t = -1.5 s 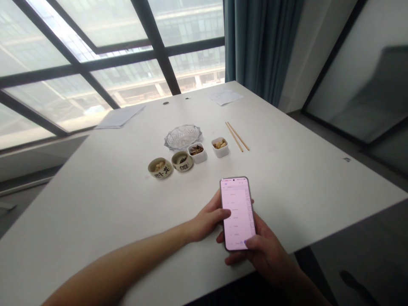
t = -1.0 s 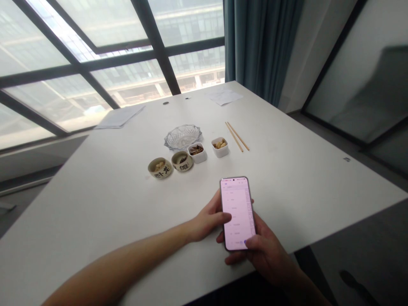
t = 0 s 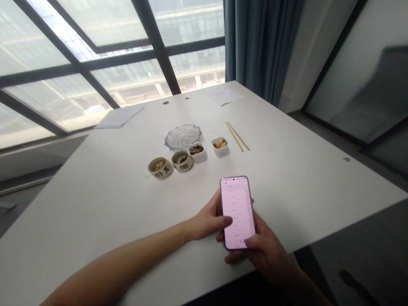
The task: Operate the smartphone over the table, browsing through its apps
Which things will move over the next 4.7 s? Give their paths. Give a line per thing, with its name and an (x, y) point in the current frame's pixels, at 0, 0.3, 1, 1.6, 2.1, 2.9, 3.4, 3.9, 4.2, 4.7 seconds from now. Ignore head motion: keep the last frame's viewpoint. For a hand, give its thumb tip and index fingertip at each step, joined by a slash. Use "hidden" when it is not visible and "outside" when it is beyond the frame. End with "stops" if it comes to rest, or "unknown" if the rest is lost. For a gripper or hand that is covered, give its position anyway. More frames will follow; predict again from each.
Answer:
left hand: (236, 222)/(239, 190) (233, 211)/(238, 188) (234, 215)/(239, 189) (236, 222)/(240, 191) (234, 218)/(239, 189) (236, 221)/(239, 189) (236, 224)/(240, 190) (236, 221)/(240, 190) (232, 211)/(239, 188) (235, 217)/(240, 189)

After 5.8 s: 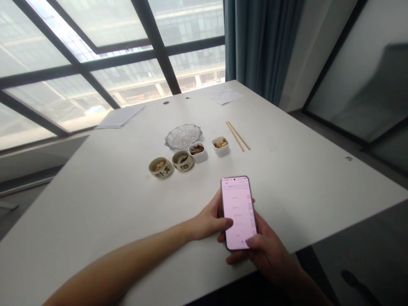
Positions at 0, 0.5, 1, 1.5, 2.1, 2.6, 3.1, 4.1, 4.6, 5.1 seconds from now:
left hand: (237, 223)/(240, 190) (235, 215)/(241, 189) (236, 221)/(241, 190) (235, 217)/(240, 189) (235, 216)/(241, 190) (235, 218)/(241, 191) (237, 218)/(242, 191) (235, 214)/(241, 189) (237, 220)/(242, 191) (236, 217)/(241, 190)
right hand: (245, 245)/(231, 206) (245, 245)/(231, 205) (246, 245)/(231, 206) (245, 245)/(231, 205) (245, 240)/(231, 206) (242, 230)/(231, 205) (244, 236)/(231, 204) (245, 239)/(231, 206) stops

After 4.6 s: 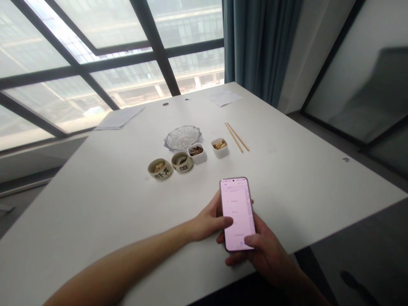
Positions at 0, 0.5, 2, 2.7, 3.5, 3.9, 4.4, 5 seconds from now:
left hand: (236, 221)/(241, 192) (235, 218)/(240, 191) (235, 216)/(241, 192) (233, 212)/(240, 190) (235, 220)/(239, 190) (237, 225)/(240, 192) (234, 215)/(241, 191) (233, 213)/(238, 189)

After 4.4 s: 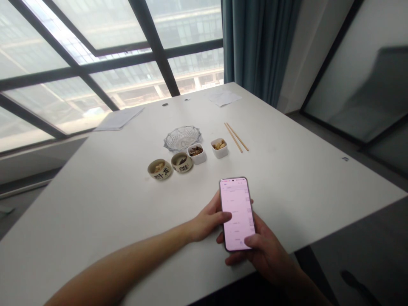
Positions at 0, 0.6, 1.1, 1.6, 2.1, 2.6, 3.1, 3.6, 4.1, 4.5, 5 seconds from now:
left hand: (234, 215)/(240, 191) (233, 213)/(238, 189) (231, 223)/(240, 190) (237, 224)/(239, 192) (234, 221)/(239, 190) (232, 210)/(240, 190) (233, 215)/(239, 188) (233, 215)/(239, 190) (233, 215)/(240, 189) (236, 221)/(239, 190) (235, 220)/(238, 188)

